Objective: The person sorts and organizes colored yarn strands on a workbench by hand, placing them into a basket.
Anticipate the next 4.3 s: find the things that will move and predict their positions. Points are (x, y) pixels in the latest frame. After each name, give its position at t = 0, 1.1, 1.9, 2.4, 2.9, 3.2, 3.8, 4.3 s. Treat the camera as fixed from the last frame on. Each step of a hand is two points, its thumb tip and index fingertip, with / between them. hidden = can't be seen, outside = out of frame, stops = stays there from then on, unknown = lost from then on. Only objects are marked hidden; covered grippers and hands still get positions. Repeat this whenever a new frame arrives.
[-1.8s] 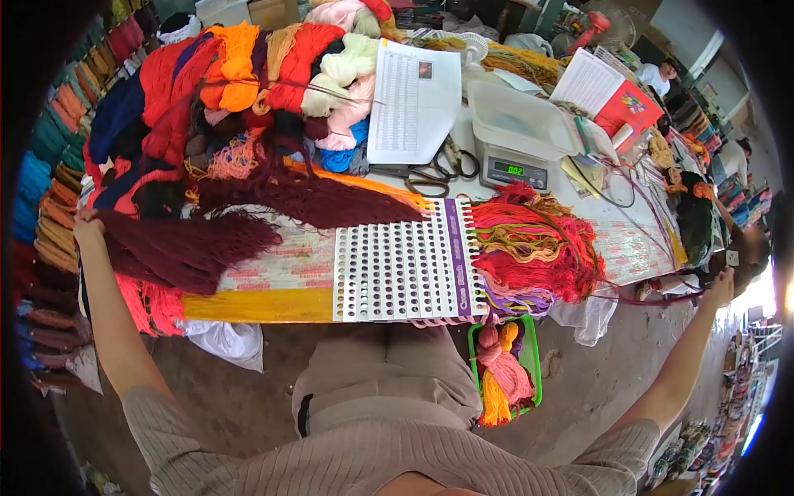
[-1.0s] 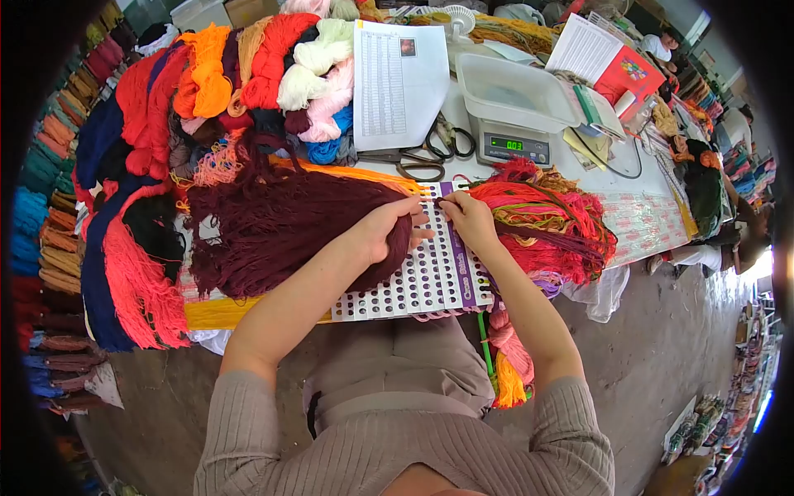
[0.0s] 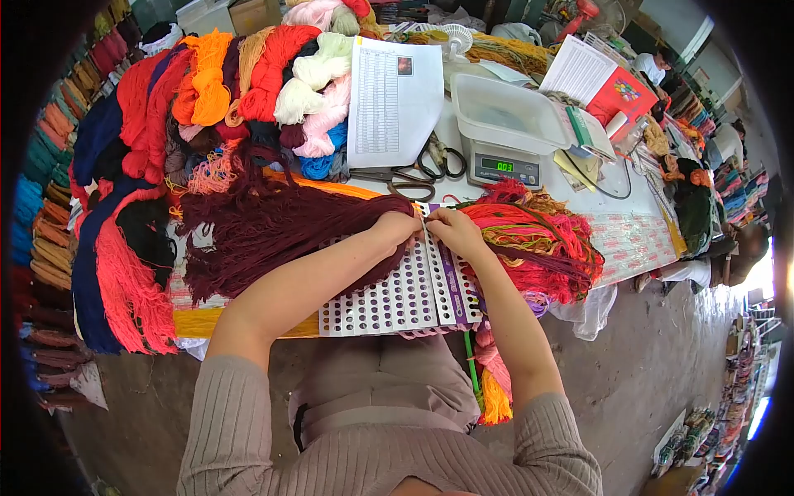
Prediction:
large maroon yarn hank: (298, 232) (282, 235) (297, 235) (269, 217) (285, 228) (305, 228) (276, 204) (190, 490)
thin bunch of maroon strands: (515, 254) (405, 200) (420, 218) (412, 220) (398, 218) (416, 219) (357, 183) hidden
left hand: (423, 225)/(425, 230) (378, 178)/(391, 185) (410, 207)/(414, 219) (345, 165)/(327, 152) (377, 198)/(371, 164) (407, 212)/(412, 193) (298, 142)/(293, 144) (267, 479)/(182, 365)
right hand: (431, 224)/(432, 223) (427, 221)/(437, 215) (425, 230)/(432, 222) (446, 222)/(449, 217) (426, 231)/(438, 212) (425, 231)/(440, 214) (424, 231)/(436, 215) (388, 279)/(343, 270)

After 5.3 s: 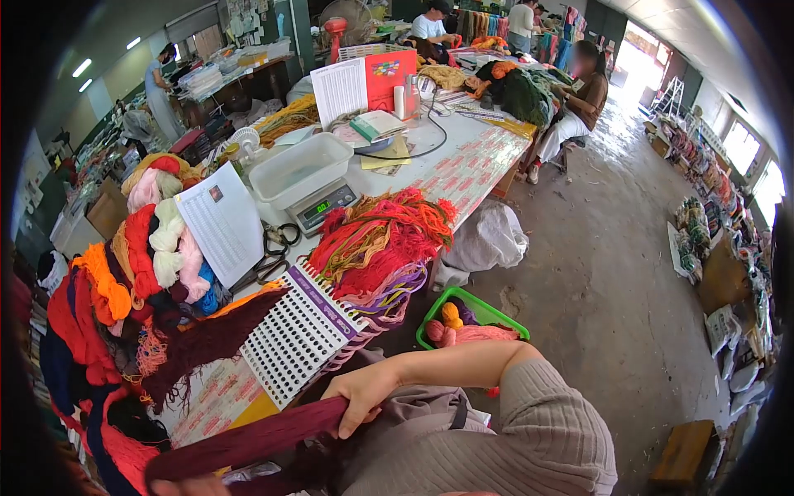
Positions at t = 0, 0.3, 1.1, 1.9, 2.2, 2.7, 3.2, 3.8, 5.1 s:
large maroon yarn hank: (254, 440) (247, 424) (274, 440) (245, 197) (115, 274) (111, 293) (107, 309) stops
large navy yarn hank: (113, 475) (113, 475) (113, 475) (113, 475) (113, 475) (113, 475) (113, 475) (113, 475) (260, 407)
bright orange yarn skein: (103, 283) (103, 283) (103, 283) (103, 283) (103, 283) (103, 283) (88, 296) (101, 280) (101, 280)
left hand: (221, 459)/outside (253, 407)/(240, 378) (262, 485)/(249, 460) (104, 239)/(111, 229) (101, 302)/(108, 301) (117, 321)/(112, 318) (89, 290)/(79, 279) (90, 330)/(95, 330) (289, 454)/(280, 447)
right hand: (346, 439)/(344, 432) (321, 446)/(298, 437) (334, 414)/(310, 388) (362, 292)/(337, 295) (365, 319)/(353, 329) (354, 338)/(345, 343) (346, 352)/(339, 354) (344, 365)/(337, 367) (272, 442)/(256, 413)

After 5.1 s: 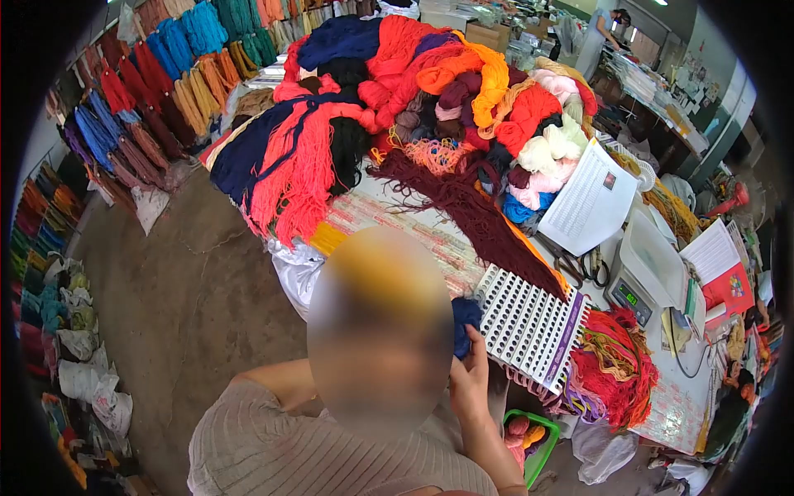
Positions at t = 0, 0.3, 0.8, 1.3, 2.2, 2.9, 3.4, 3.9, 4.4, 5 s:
large navy yarn hank: (464, 322) (454, 391) (648, 374) (588, 358) stops
small navy yarn bundle: hidden hidden hidden (388, 211) (496, 349) (493, 358) (458, 359) (436, 335) (480, 365) (507, 369)
left hand: (433, 375)/(438, 364) (372, 129)/(372, 125) (331, 101)/(325, 91) (375, 200)/(379, 193) (490, 342)/(494, 352) (490, 361)/(495, 367) (463, 315)/(473, 321) (405, 249)/(417, 244) (496, 315)/(517, 327) (493, 348)/(498, 351)
right hand: (444, 356)/(463, 325) (513, 427)/(517, 384) (662, 369)/(671, 346) (545, 359)/(552, 344) (481, 367)/(471, 361) (464, 375)/(448, 389) (452, 382)/(441, 394) (461, 389)/(453, 397) (464, 388)/(465, 374) (507, 372)/(497, 359)

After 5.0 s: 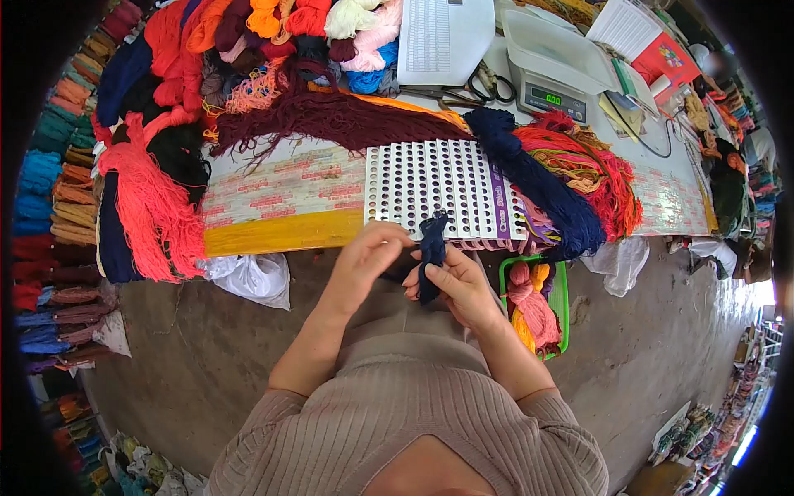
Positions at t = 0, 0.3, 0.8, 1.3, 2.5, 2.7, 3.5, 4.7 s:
small navy yarn bundle: (431, 258) (432, 263) (426, 261) (430, 273) (461, 253) (466, 250) (438, 278) (441, 276)
left hand: (395, 248)/(407, 245) (420, 257)/(429, 253) (407, 246)/(409, 238) (400, 236)/(412, 228) (446, 311)/(463, 282) (449, 310)/(460, 277) (454, 330)/(487, 310) (439, 359)/(454, 336)
right hand: (432, 263)/(415, 253) (432, 265)/(419, 256) (430, 267)/(425, 265) (447, 258)/(415, 257) (497, 194)/(484, 189) (504, 194)/(492, 182) (393, 221)/(410, 225) (428, 189)/(428, 217)

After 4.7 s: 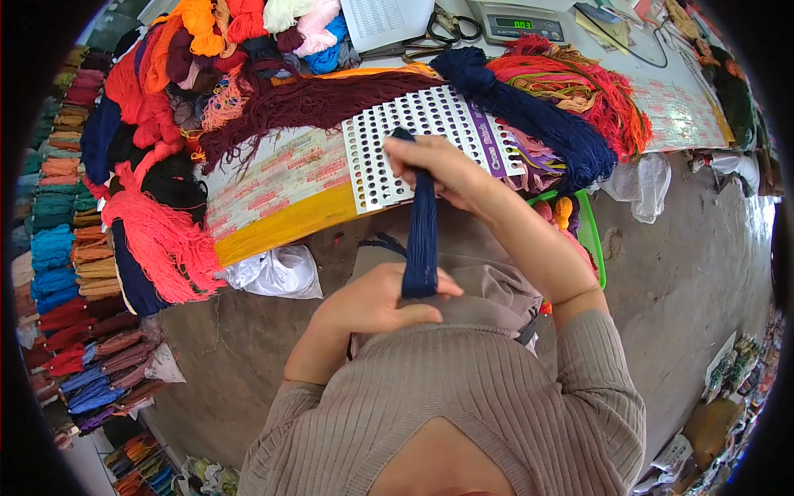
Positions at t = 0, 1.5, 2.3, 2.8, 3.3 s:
large navy yarn hank: (533, 114) (537, 112) (611, 267) (608, 263) (604, 244)
small navy yarn bundle: (423, 229) hidden (671, 303) (655, 304) (648, 293)
left hand: (439, 320)/(453, 292) (471, 214)/(486, 189) (656, 269)/(682, 232) (662, 264)/(677, 252) (665, 254)/(674, 231)
right hand: (388, 143)/(400, 172) (497, 85)/(483, 61) (674, 288)/(674, 261) (655, 280)/(671, 266) (643, 268)/(663, 259)

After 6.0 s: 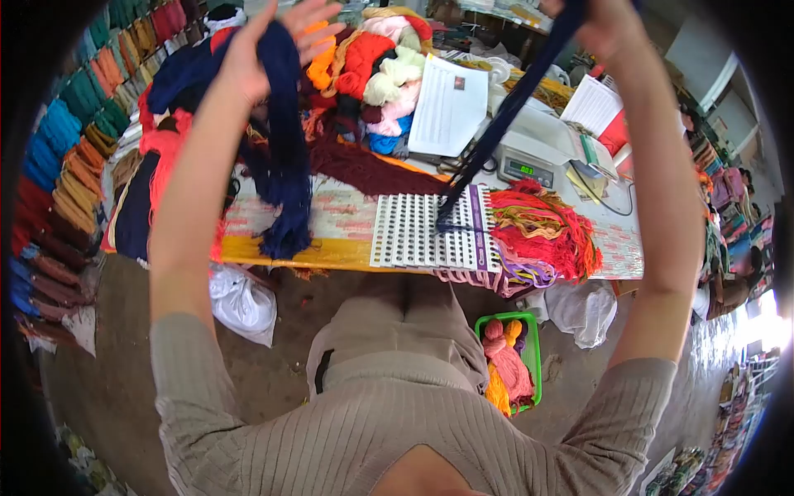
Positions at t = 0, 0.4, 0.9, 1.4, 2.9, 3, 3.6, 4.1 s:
large navy yarn hank: (285, 136) (366, 176) (379, 171) (381, 167) (378, 169) (379, 168) (383, 173) (388, 163)
small navy yarn bundle: (515, 105) (454, 139) (469, 144) (475, 144) (512, 165) (513, 165) (538, 162) (566, 176)
left hand: (297, 14)/(314, 3) (437, 137)/(444, 142) (446, 144)/(449, 150) (450, 144)/(448, 149) (444, 136)/(448, 143) (445, 135)/(450, 142) (460, 158)/(459, 165) (443, 146)/(443, 156)
right hand: outside (462, 94)/(414, 110) (481, 120)/(441, 126) (479, 127)/(458, 134) (483, 158)/(477, 164) (480, 161)/(475, 169) (530, 149)/(520, 158) (566, 159)/(552, 163)

